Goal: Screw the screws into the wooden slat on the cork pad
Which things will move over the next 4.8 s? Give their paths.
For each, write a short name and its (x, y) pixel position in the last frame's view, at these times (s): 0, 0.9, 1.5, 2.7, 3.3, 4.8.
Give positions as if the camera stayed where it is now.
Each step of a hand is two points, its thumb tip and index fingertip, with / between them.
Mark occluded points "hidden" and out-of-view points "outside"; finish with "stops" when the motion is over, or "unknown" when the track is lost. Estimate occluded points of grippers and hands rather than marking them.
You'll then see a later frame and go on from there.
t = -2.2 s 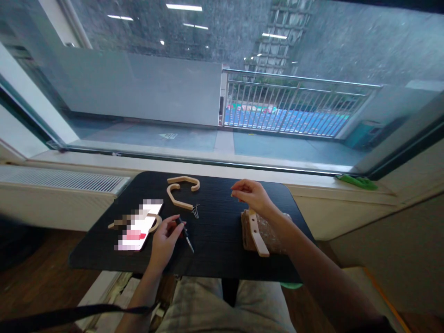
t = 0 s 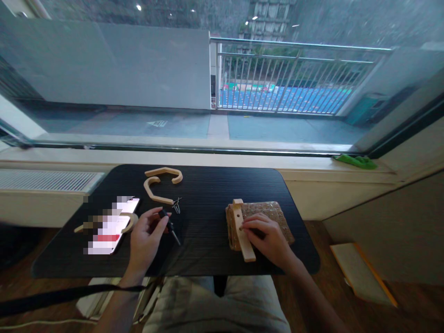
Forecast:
small black-handled screwdriver: (171, 227) (229, 194) (239, 198) (237, 200) (237, 200) (238, 205)
small metal screw: (241, 228) (237, 215) (237, 215) (236, 216) (236, 216) hidden
left hand: (169, 217)/(162, 210) (228, 197)/(226, 182) (238, 199)/(243, 186) (240, 202)/(243, 192) (240, 203)/(242, 193) (231, 241)/(234, 227)
right hand: (246, 228)/(240, 231) (258, 229)/(256, 218) (258, 229)/(255, 218) (265, 223)/(267, 210) (266, 223)/(268, 210) (236, 210)/(233, 207)

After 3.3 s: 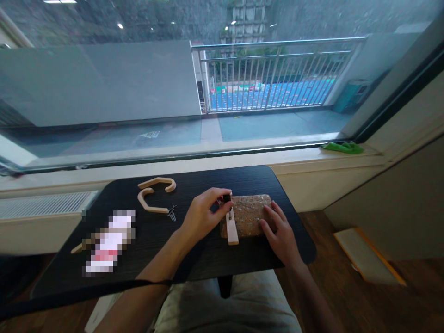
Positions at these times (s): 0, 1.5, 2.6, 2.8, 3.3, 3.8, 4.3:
left hand: (231, 203)/(232, 193) (222, 240)/(224, 227) (231, 203)/(232, 196) (234, 204)/(231, 196) (234, 204)/(232, 196) (229, 203)/(232, 197) (234, 202)/(235, 196)
right hand: (262, 219)/(263, 206) (230, 211)/(226, 208) (264, 218)/(265, 206) stops

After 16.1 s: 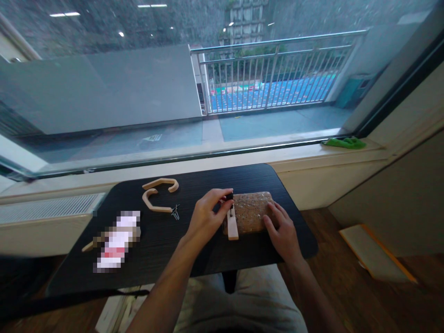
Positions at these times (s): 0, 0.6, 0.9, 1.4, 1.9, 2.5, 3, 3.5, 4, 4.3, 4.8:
right hand: (266, 216)/(267, 203) (235, 237)/(243, 210) (236, 237)/(242, 212) (270, 215)/(271, 203) (264, 216)/(266, 203) stops

